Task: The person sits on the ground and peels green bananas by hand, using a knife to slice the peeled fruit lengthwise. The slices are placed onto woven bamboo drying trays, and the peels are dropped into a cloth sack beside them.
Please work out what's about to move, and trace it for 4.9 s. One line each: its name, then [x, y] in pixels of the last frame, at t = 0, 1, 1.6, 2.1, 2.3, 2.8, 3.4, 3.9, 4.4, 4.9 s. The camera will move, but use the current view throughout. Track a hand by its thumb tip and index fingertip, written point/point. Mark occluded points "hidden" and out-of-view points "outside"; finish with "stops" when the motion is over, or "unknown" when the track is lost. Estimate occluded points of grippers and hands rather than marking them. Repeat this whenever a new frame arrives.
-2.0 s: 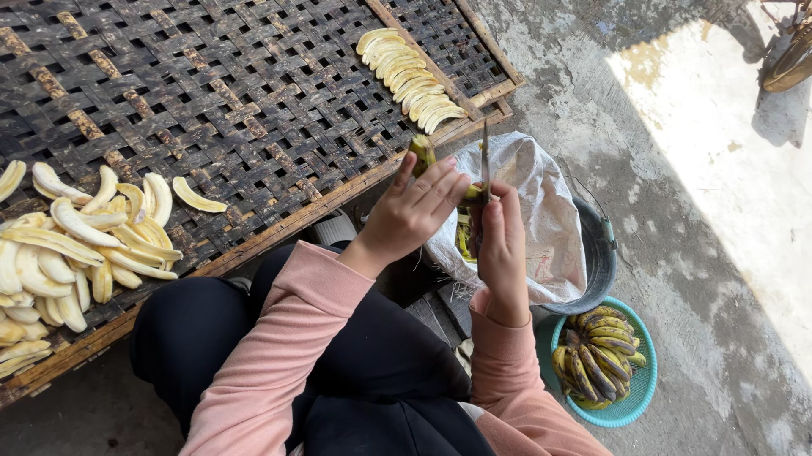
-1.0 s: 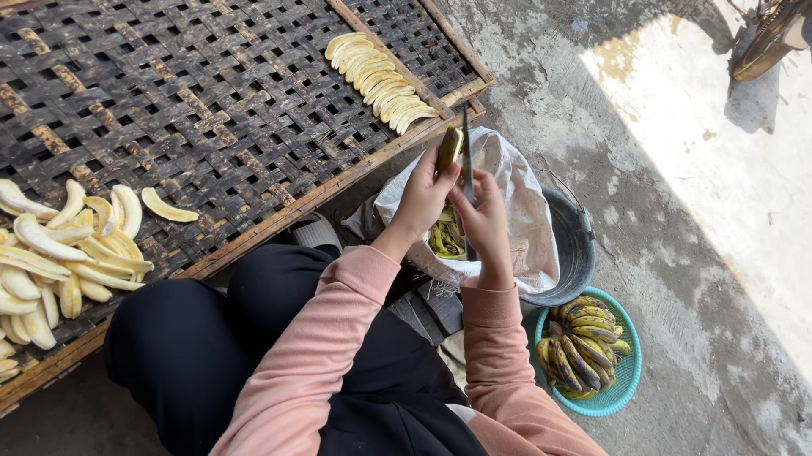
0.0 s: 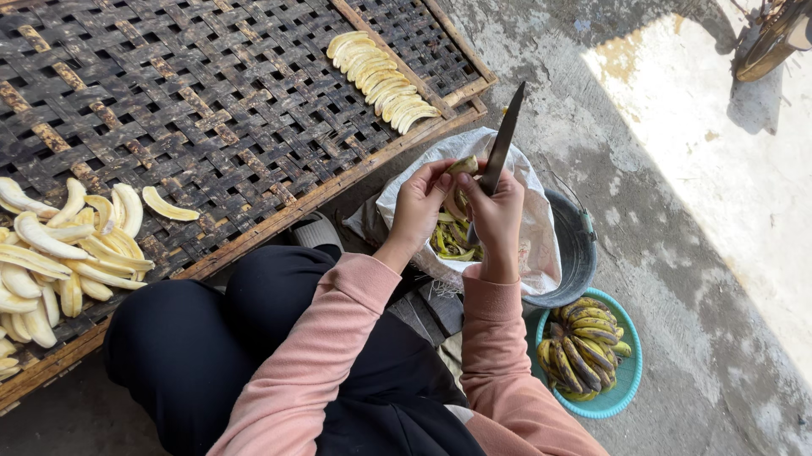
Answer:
kitchen knife with grey handle: [495, 162] [582, 182] [396, 212] [377, 206] [374, 205] [363, 181] [313, 160] [287, 144] [282, 157] [293, 161]
small banana: [462, 171] [441, 180] [376, 158] [365, 169] [363, 171] [374, 183] [340, 188] [174, 189] hidden hidden
left hand: [449, 175]/[458, 165] [447, 190]/[454, 168] [354, 127]/[375, 115] [319, 127]/[342, 124] [313, 126]/[337, 121] [328, 134]/[353, 139] [317, 158]/[326, 153] [204, 188]/[175, 177] [128, 163]/[71, 124] [311, 153]/[299, 115]
right hand: [462, 175]/[466, 165] [559, 170]/[559, 164] [410, 230]/[413, 185] [396, 229]/[388, 191] [394, 228]/[386, 191] [390, 212]/[384, 176] [346, 197]/[335, 162] [301, 155]/[286, 105] [320, 196]/[327, 149] [587, 251]/[589, 247]

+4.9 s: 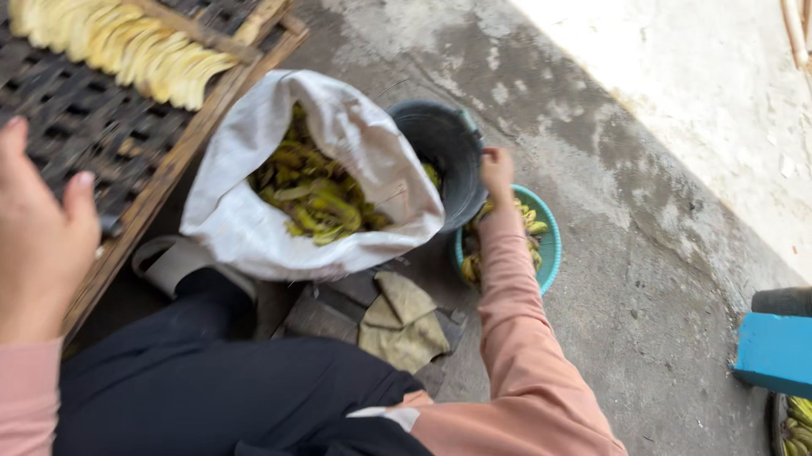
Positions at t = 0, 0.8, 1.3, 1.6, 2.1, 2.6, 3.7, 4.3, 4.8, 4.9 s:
small bunch of green bananas: [430, 176] [424, 181] [420, 184] [464, 116] [139, 198] [4, 266] [13, 267] stops
small spotted green banana: hidden hidden hidden hidden hidden hidden hidden hidden [354, 109] [201, 115]
small green banana: hidden hidden hidden [421, 161] [421, 161] [421, 161] [421, 161] [372, 130] [319, 97] [158, 120]
left hand: [85, 185]/[24, 146] [239, 191]/[231, 155] [291, 169]/[294, 135] [243, 172]/[220, 129] [25, 174]/[38, 165] [32, 262]/[37, 258] [52, 257]/[33, 251] [1, 195]/outside outside outside
right hand: [483, 144]/[483, 138] [398, 172]/[402, 160] [409, 200]/[403, 185] [471, 108]/[471, 95] [134, 138]/[121, 119] [156, 262]/[102, 264] [411, 179]/[427, 163] [392, 171]/[394, 165] [337, 128]/[334, 105] [190, 148]/[182, 122]

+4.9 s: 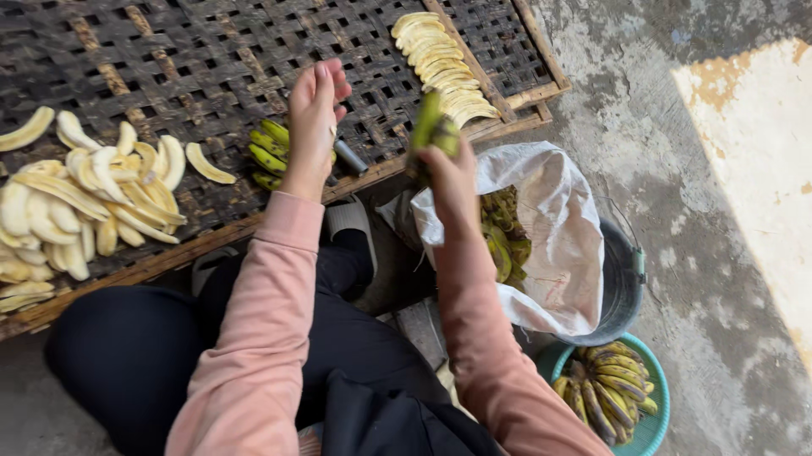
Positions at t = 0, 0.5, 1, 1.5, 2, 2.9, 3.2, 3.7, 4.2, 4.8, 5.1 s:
kitchen knife with grey handle: [339, 146] [339, 146] [339, 146] [360, 163] [371, 120] [530, 306] [550, 256] [536, 239] [550, 244] [546, 227] [539, 234]
small spotted green banana: [445, 136] [432, 136] [419, 136] [406, 136] [406, 136] [390, 101] [469, 122] [485, 193] [490, 191] [506, 202] [446, 141]
small green banana: [425, 124] [375, 122] [374, 104] [370, 124] stops
left hand: [324, 71]/[340, 69] [323, 84]/[332, 90] [418, 112]/[413, 102] [358, 38]/[354, 32] [255, 41]/[236, 17] [401, 106]/[385, 84] [476, 137]/[467, 126] [494, 214]/[509, 200] [498, 220]/[524, 210] [496, 208]/[508, 194] [429, 133]/[437, 114]
right hand: [429, 152]/[435, 133] [385, 88]/[403, 81] [551, 175]/[561, 176] [382, 189]/[376, 158] [383, 174]/[395, 139] [480, 310]/[486, 315] [523, 274]/[536, 242] [518, 262]/[534, 218] [541, 249]/[529, 222] [559, 223]/[516, 220] [549, 226]/[522, 226]

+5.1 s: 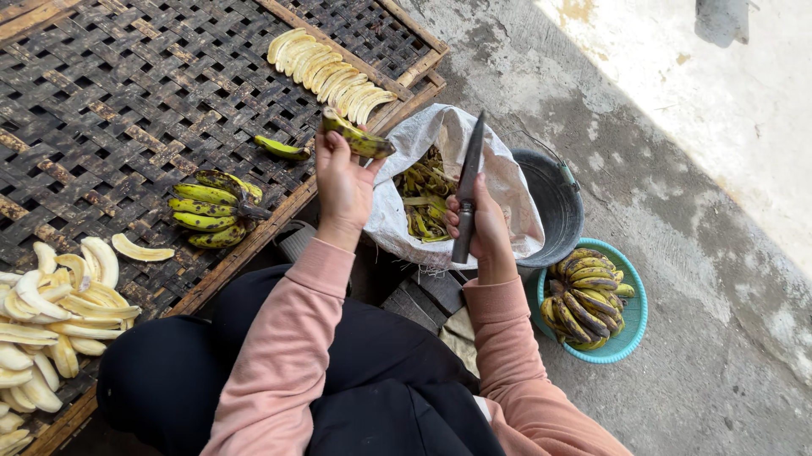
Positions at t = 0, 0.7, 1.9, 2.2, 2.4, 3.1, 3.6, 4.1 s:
kitchen knife with grey handle: [468, 184] [403, 193] [456, 162] [448, 150] [461, 146] [470, 165] [421, 170] [468, 143]
small spotted green banana: [357, 137] [398, 152] [402, 169] [414, 163] [416, 169] [364, 142] [384, 157] [405, 155]
left hand: [339, 135]/[339, 116] [377, 147]/[397, 128] [412, 169]/[416, 149] [421, 173]/[411, 145] [425, 179]/[421, 151] [370, 143]/[360, 114] [385, 152]/[396, 147] [406, 159]/[409, 152]
right hand: [480, 174]/[458, 185] [414, 213]/[407, 167] [458, 159]/[459, 140] [419, 167]/[428, 146] [430, 157]/[430, 150] [447, 174]/[450, 155] [422, 170]/[420, 160] [444, 157]/[437, 149]

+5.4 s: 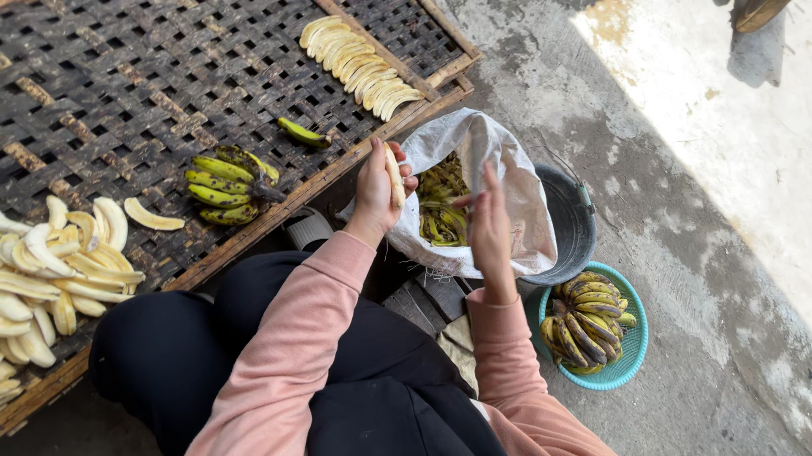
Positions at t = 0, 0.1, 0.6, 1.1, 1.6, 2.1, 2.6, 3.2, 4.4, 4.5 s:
kitchen knife with grey handle: [434, 197] [430, 200] [386, 208] [362, 177] [369, 169] [467, 127] [561, 193] [533, 192] [513, 200] [514, 200]
small spotted green banana: [393, 175] [386, 176] [361, 173] [360, 189] [361, 189] [365, 130] [369, 128] [362, 125] [367, 126] [360, 128]
left hand: [373, 136]/[397, 146] [359, 138]/[384, 141] [339, 143]/[357, 144] [353, 155]/[364, 158] [368, 162]/[378, 155] [390, 136]/[383, 133] [361, 139]/[362, 131] [354, 100]/[341, 104] [351, 140]/[354, 130] [342, 129]/[342, 114]
right hand: [484, 193]/[485, 166] [440, 215]/[442, 181] [399, 223]/[389, 193] [389, 212]/[383, 177] [391, 203]/[385, 168] [468, 149]/[499, 105] [552, 209]/[598, 181] [524, 205]/[569, 176] [506, 209]/[545, 178] [507, 209]/[546, 179]

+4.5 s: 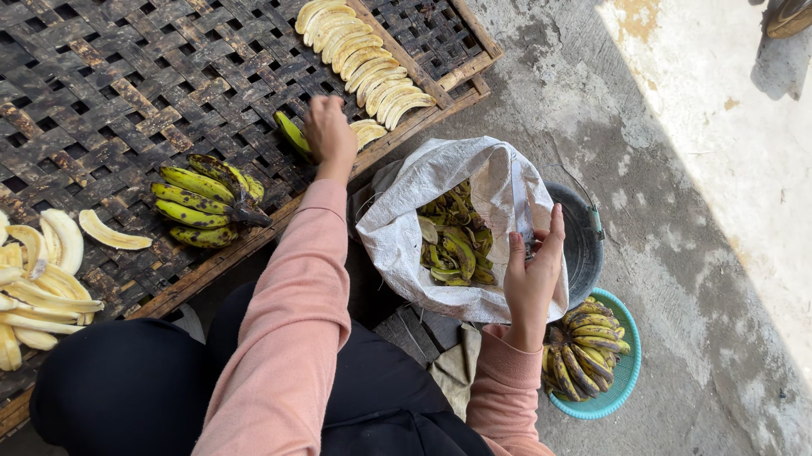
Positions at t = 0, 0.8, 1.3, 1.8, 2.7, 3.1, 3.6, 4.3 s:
kitchen knife with grey handle: [523, 225] [484, 225] [490, 230] [467, 227] [470, 198] [479, 216] [461, 225] [407, 232]
small green banana: [292, 133] [323, 135] [329, 133] [291, 109] [444, 252] [409, 237] [415, 225] [396, 234]
left hand: [339, 121]/[340, 103] [307, 121]/[274, 108] [333, 131]/[347, 122] [297, 82]/[301, 89] [444, 205]/[450, 185] [385, 163]/[397, 131] [380, 153]/[406, 157] [390, 166]/[412, 177]
right hand: [514, 235]/[561, 208] [476, 234]/[515, 197] [486, 247]/[526, 212] [463, 243]/[501, 206] [470, 222]/[475, 200] [496, 208]/[472, 208] [462, 229]/[483, 188] [417, 245]/[425, 203]

